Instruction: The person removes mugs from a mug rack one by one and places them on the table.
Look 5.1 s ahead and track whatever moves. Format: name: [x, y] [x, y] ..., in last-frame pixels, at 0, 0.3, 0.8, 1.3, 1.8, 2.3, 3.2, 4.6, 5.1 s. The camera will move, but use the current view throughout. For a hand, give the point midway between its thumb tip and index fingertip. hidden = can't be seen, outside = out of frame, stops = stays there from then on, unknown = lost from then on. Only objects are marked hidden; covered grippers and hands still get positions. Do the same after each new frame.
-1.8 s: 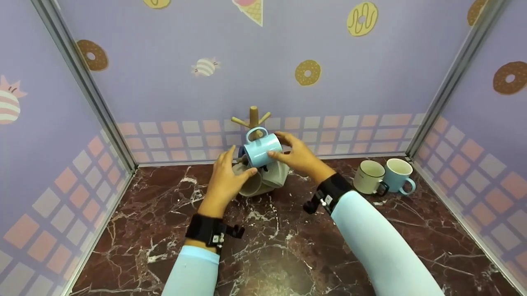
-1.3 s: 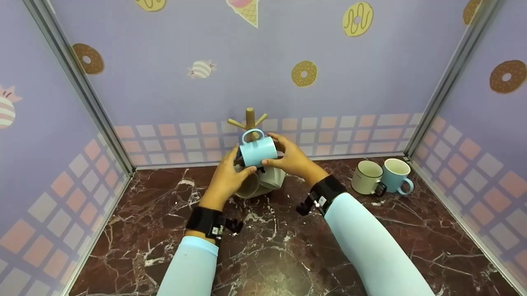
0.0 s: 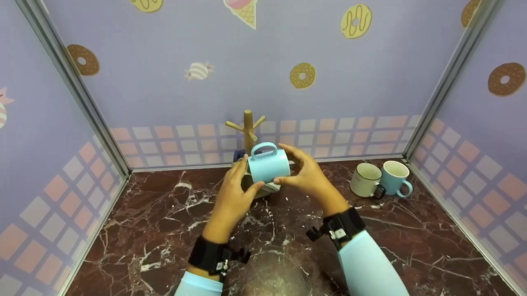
light blue mug: [268, 165] [275, 168] [282, 174] [279, 188] [281, 196] [281, 200] [268, 171] [279, 159] [306, 153]
left hand: [252, 164] [257, 168] [257, 166] [257, 173] [268, 185] [272, 189] [260, 169] [261, 169] [276, 179]
right hand: [273, 159] [279, 166] [287, 171] [286, 182] [286, 189] [285, 192] [285, 167] [292, 170] [317, 161]

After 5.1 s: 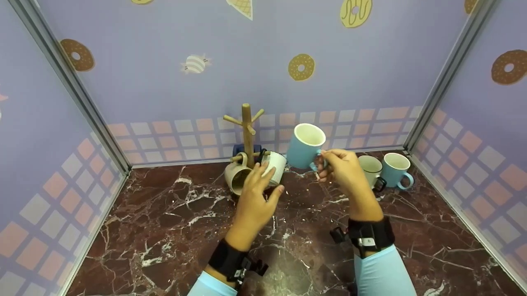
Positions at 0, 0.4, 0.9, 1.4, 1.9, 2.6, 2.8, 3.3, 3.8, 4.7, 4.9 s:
light blue mug: [306, 146] [324, 151] [334, 165] [336, 170] stops
left hand: [276, 173] [287, 183] [298, 197] [301, 202] [302, 206] [306, 213] [306, 209] [295, 193] [261, 165] [218, 157] [219, 157]
right hand: [317, 154] [332, 156] [337, 167] [338, 171] [338, 175] [341, 176] [344, 175] [353, 163] [332, 149] [285, 157] [277, 149]

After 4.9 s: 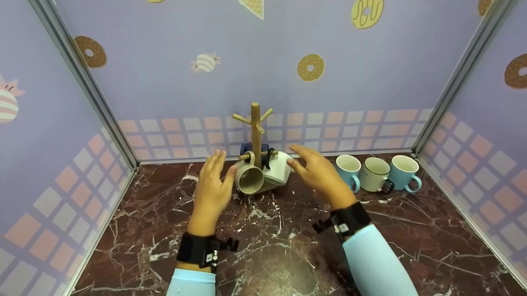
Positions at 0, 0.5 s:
right hand: [285, 149] [263, 108]

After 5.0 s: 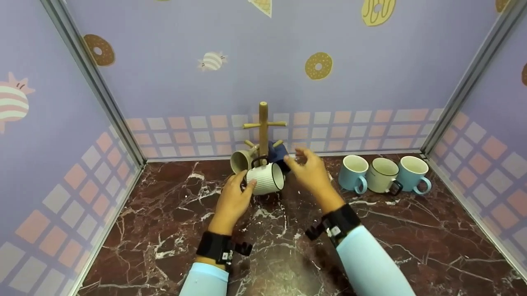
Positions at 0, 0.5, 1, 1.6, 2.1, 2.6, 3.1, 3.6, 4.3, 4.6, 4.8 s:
white ribbed mug with black handle: [265, 178] [265, 179] [266, 178] [276, 177] [282, 181] [282, 189] [279, 187] [244, 166] [168, 166] [159, 176] [153, 180]
left hand: [248, 172] [249, 174] [252, 174] [263, 176] [252, 164] [259, 182] [258, 183] [226, 166] [156, 171] [150, 180] [145, 184]
right hand: [286, 150] [278, 168] [274, 170] [282, 164] [281, 167] [278, 177] [275, 173] [271, 173] [236, 212] [228, 227] [226, 231]

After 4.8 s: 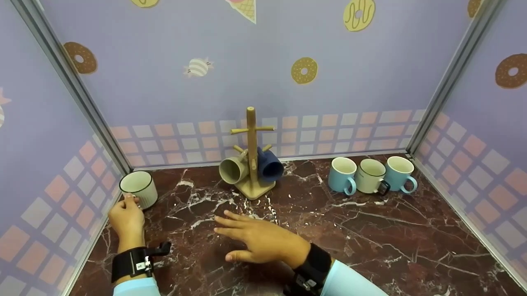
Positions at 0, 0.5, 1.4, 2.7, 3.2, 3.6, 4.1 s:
left hand: [132, 194] [126, 199] [117, 191] [234, 172] [246, 177] [254, 183] [257, 185]

